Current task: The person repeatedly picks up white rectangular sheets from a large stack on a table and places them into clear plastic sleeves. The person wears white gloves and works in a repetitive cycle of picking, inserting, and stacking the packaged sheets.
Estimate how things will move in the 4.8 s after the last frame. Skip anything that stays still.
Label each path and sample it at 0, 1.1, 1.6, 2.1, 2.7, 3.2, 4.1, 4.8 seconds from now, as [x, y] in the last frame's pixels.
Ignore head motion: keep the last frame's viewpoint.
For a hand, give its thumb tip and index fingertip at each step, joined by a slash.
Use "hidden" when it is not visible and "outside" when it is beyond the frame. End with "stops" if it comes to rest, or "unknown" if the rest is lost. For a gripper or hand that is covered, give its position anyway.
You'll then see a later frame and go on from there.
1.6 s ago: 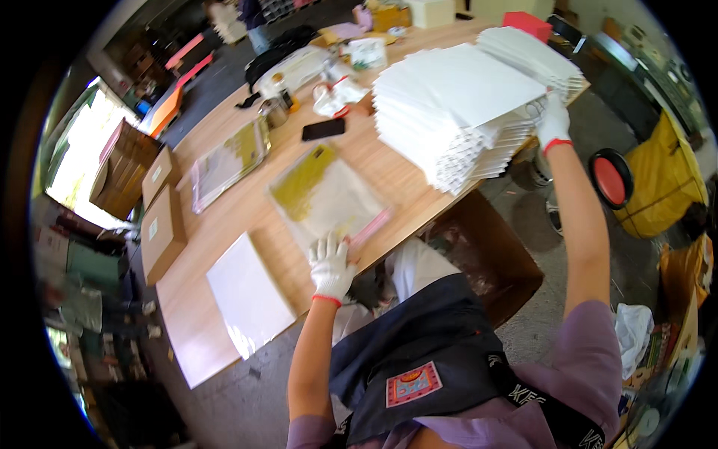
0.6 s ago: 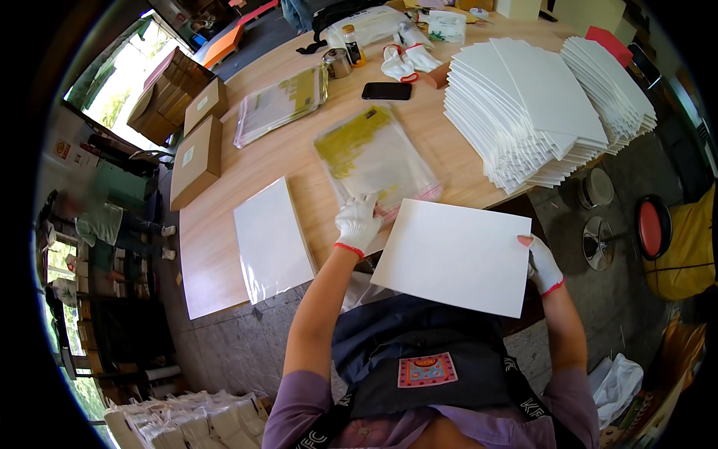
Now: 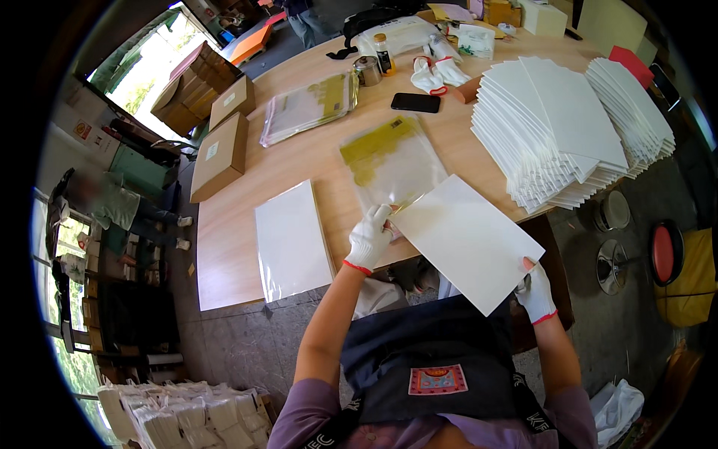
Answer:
white rectangular sheet: [469, 241] [409, 205] [409, 206] [407, 211] [405, 219] [346, 213] [295, 239] [295, 239]
clear plastic sleeve: [393, 171] [409, 205] [408, 208] [407, 214] [405, 219] [346, 213] [295, 239] [295, 239]
white rectangular sheet: [574, 110] [574, 110] [574, 110] [574, 110] [574, 110] [574, 110] [574, 110] [588, 122]
left hand: [384, 223]/[392, 210] [429, 275]/[434, 271] [392, 277]/[395, 281] [381, 284]/[380, 281] [377, 275]/[372, 269] [315, 280]/[307, 267] [282, 269]/[268, 254] [419, 228]/[421, 211]
right hand: [526, 257]/[516, 251] [449, 262]/[439, 260] [400, 284]/[404, 277] [546, 292]/[548, 289] [460, 248]/[468, 251] [418, 250]/[416, 250] [618, 179]/[610, 174] [623, 166]/[621, 163]

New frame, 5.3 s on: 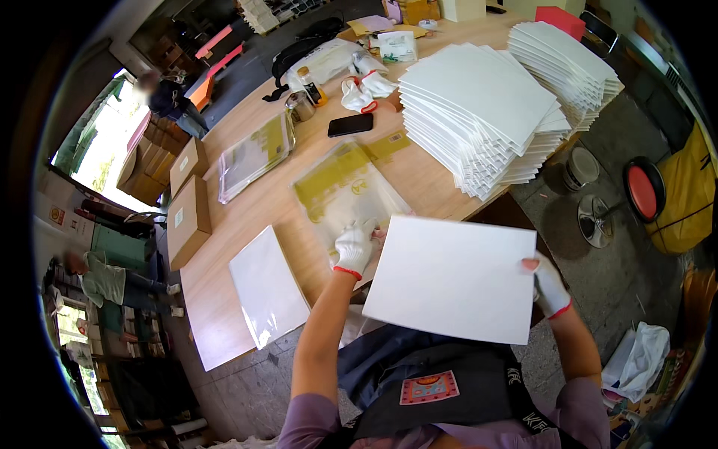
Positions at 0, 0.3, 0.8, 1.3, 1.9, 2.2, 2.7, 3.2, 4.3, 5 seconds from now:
white rectangular sheet: [452, 278] [462, 261] [444, 292] [453, 261] [430, 262] [406, 266] [361, 231] [360, 235] [362, 240] [267, 290]
clear plastic sleeve: [346, 205] [349, 202] [353, 204] [350, 204] [348, 208] [356, 214] [357, 236] [357, 239] [360, 241] [266, 290]
left hand: [374, 236]/[374, 231] [365, 237]/[371, 229] [361, 239]/[369, 230] [362, 248]/[368, 235] [389, 262]/[368, 250] [426, 285]/[420, 272] [378, 296]/[384, 296] [368, 301]/[374, 303] [360, 291]/[356, 287] [266, 340]/[261, 332]
right hand: [526, 257]/[512, 250] [522, 265]/[514, 264] [511, 274]/[500, 273] [513, 264]/[505, 265] [496, 276]/[488, 271] [461, 283]/[457, 284] [394, 292]/[391, 288] [421, 273]/[419, 273] [433, 238]/[438, 242] [315, 307]/[324, 292]

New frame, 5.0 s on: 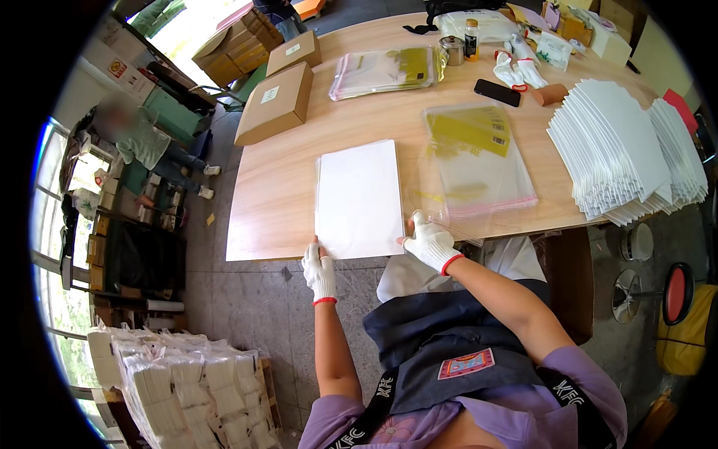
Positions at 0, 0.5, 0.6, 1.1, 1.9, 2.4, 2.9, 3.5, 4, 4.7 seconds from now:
white rectangular sheet: [623, 138] [623, 138] [623, 138] [623, 133] [620, 189] [528, 236] [521, 236] [517, 245] [474, 192] [473, 193]
clear plastic sleeve: [477, 161] [477, 161] [477, 161] [486, 158] [474, 155] [476, 158] [475, 156] [454, 190] [477, 192] [475, 195]
left hand: [320, 252]/[318, 242] [316, 253]/[301, 241] [327, 246]/[310, 230] [451, 213]/[468, 199] [460, 206]/[462, 194] [449, 200]/[457, 193] [451, 205]/[463, 195] [497, 232]/[492, 220] [487, 260]/[491, 259] [449, 260]/[452, 264]
right hand: [400, 240]/[413, 229] [451, 262]/[445, 245] [528, 248]/[516, 241] [652, 191]/[647, 199] [650, 232]/[647, 219] [573, 268]/[565, 257] [559, 272]/[551, 262] [557, 286]/[549, 278] [508, 249]/[495, 246] [493, 257]/[494, 257]

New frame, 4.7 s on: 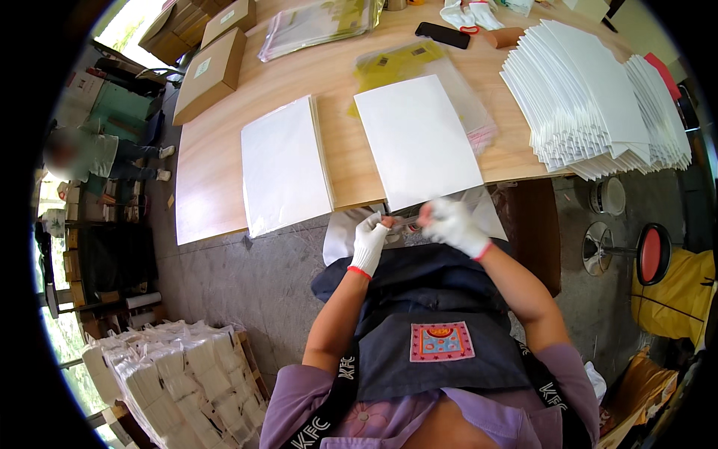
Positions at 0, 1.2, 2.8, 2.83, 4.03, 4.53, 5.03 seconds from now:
white rectangular sheet: [417, 143] [414, 150] [283, 166] stops
clear plastic sleeve: [417, 145] [414, 152] [283, 166] stops
white rectangular sheet: [598, 85] [598, 85] [598, 85] [598, 85] [598, 123] [535, 154] [483, 177]
clear plastic sleeve: hidden hidden [427, 100] [427, 100] [423, 97] [407, 93] [419, 95]
left hand: [391, 217]/[395, 221] [384, 225]/[384, 220] [251, 228]/[230, 221] [254, 227]/[233, 218] [416, 163]/[413, 146] [402, 143]/[406, 137] [393, 143]/[404, 135]
right hand: [439, 212]/[441, 212] [514, 243]/[520, 234] [539, 160]/[540, 156] [574, 154]/[575, 152] [633, 189]/[614, 198] [605, 197]/[598, 185] [541, 206]/[533, 193]

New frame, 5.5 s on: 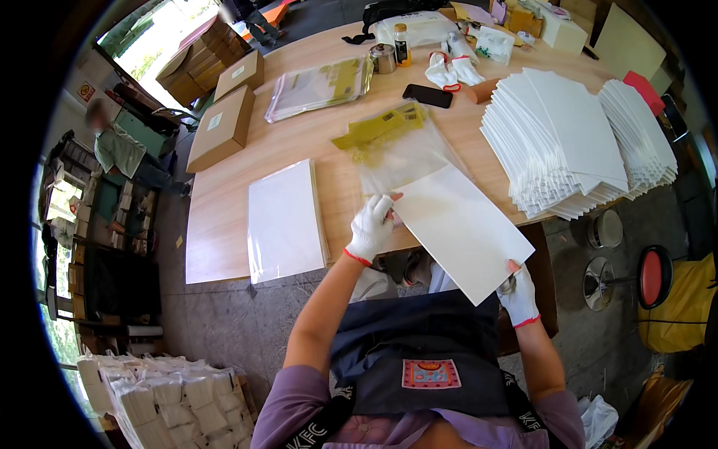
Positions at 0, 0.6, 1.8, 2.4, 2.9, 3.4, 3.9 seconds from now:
white rectangular sheet: [463, 230] [429, 237] [401, 206] [399, 210] [324, 208] [282, 223] [282, 223]
clear plastic sleeve: [406, 163] [412, 213] [401, 208] [399, 210] [323, 208] [282, 223] [282, 223]
left hand: [380, 212]/[393, 195] [444, 280]/[439, 263] [379, 278]/[378, 275] [373, 262]/[368, 259] [291, 266]/[289, 256] [258, 277]/[243, 264] [333, 239]/[332, 221]
right hand: [512, 261]/[504, 251] [472, 276]/[467, 271] [547, 287]/[550, 285] [463, 238]/[472, 243] [397, 243]/[396, 243] [401, 234]/[398, 232] [588, 168]/[595, 159]

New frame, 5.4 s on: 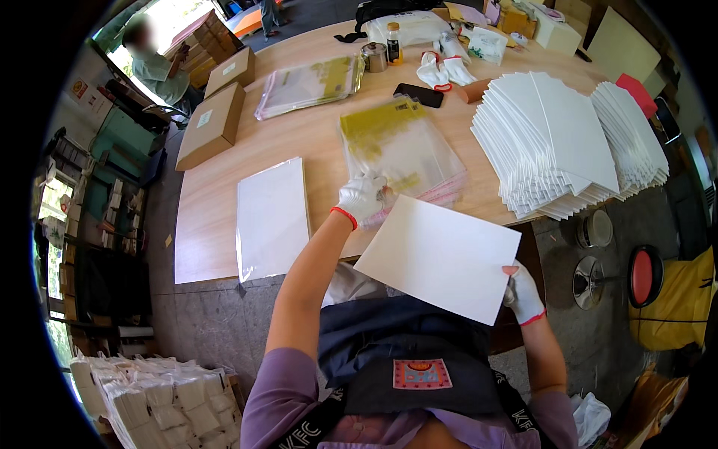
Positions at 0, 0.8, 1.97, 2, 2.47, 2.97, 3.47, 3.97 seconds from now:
white rectangular sheet: [441, 258] [448, 225] [397, 198] [393, 196] [392, 195] [392, 205] [389, 209] [377, 205]
clear plastic sleeve: [397, 156] [394, 152] [394, 198] [391, 199] [387, 199] [387, 208] [388, 209] [370, 206]
left hand: [375, 196]/[381, 186] [363, 191]/[379, 177] [420, 264]/[423, 257] [418, 262]/[422, 257] [378, 266]/[382, 271] [366, 278]/[365, 276] [361, 265]/[358, 262] [342, 263]/[335, 247]
right hand: [508, 267]/[495, 254] [500, 259]/[493, 251] [442, 254]/[433, 248] [439, 252]/[429, 247] [387, 272]/[392, 266] [523, 271]/[523, 273] [440, 250]/[449, 246] [428, 245]/[423, 242]

